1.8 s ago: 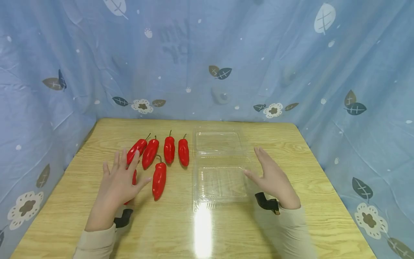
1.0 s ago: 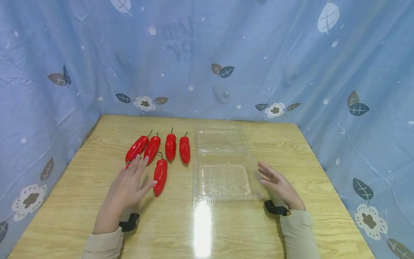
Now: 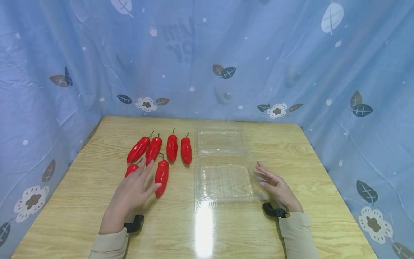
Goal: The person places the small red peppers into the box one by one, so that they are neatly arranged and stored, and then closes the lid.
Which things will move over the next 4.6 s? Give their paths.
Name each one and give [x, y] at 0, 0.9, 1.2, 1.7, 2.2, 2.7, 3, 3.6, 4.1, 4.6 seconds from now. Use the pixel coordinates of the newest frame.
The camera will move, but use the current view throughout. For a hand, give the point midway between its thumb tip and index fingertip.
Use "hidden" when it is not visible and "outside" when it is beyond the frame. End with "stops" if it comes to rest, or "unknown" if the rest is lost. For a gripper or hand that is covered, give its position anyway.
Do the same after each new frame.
red pepper with curved stem: [162, 178] [162, 178] [162, 178] [161, 178] [162, 178] [161, 177] [160, 177] [159, 177] [156, 175] [169, 172]
left hand: [156, 174] [160, 176] [160, 175] [161, 175] [162, 174] [161, 174] [161, 175] [158, 174] [156, 174] [169, 172]

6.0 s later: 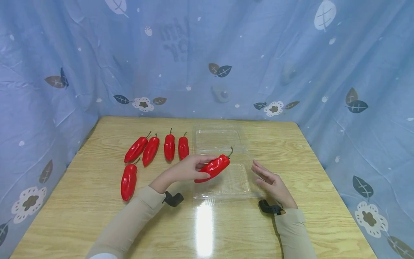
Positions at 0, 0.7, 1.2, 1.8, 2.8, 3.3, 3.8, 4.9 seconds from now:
red pepper with curved stem: [213, 169] [223, 180] [222, 187] [222, 190] [223, 190] [223, 189] stops
left hand: [215, 168] [225, 180] [225, 188] [225, 190] [223, 192] [224, 190] [225, 189] [201, 153]

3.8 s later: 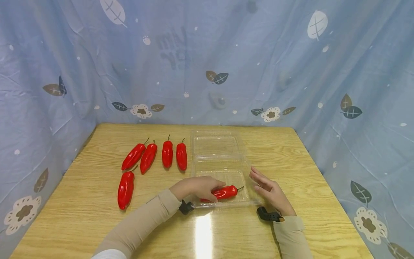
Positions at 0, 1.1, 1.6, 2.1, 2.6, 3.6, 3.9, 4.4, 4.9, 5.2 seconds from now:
red pepper: [182, 156] [182, 156] [182, 156] [181, 155] [181, 156] [182, 156] [181, 155] [179, 154] [177, 150] [175, 148]
left hand: [223, 195] [198, 159] [185, 152] [181, 152] [182, 154] [181, 154] [181, 155] [178, 153] [175, 150] [174, 148]

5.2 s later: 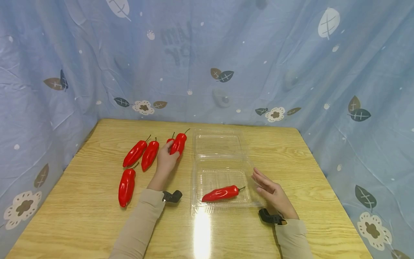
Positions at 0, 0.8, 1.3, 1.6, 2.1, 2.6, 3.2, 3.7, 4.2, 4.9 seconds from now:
red pepper: [177, 146] [189, 145] [201, 153] [211, 162] [220, 174] [221, 181] [221, 186] stops
left hand: [176, 146] [187, 145] [199, 153] [208, 161] [219, 173] [222, 180] [221, 185] [222, 185] [224, 183] [218, 166]

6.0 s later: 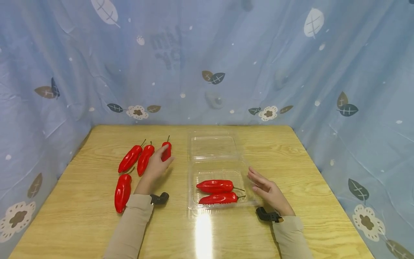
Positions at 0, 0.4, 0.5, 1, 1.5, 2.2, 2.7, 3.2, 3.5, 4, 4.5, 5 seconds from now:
red pepper: [166, 154] [165, 155] [164, 155] [165, 154] [165, 155] [164, 154] [163, 151] [168, 148] [172, 148] [198, 161] [209, 172] [209, 174]
left hand: [170, 151] [165, 151] [164, 151] [165, 152] [165, 152] [164, 152] [164, 150] [168, 146] [173, 147] [198, 159] [212, 172] [212, 173]

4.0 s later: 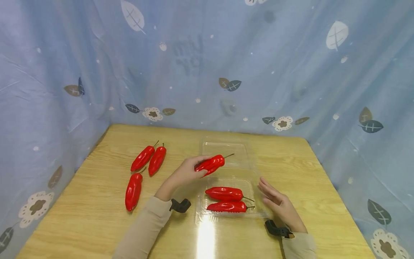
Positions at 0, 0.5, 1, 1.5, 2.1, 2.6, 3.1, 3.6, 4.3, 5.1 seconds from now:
red pepper: [210, 166] [219, 178] [219, 180] [222, 181] stops
left hand: [210, 164] [223, 178] [223, 179] [226, 180] [228, 182] [230, 182] [228, 176] [203, 171] [166, 174] [131, 178]

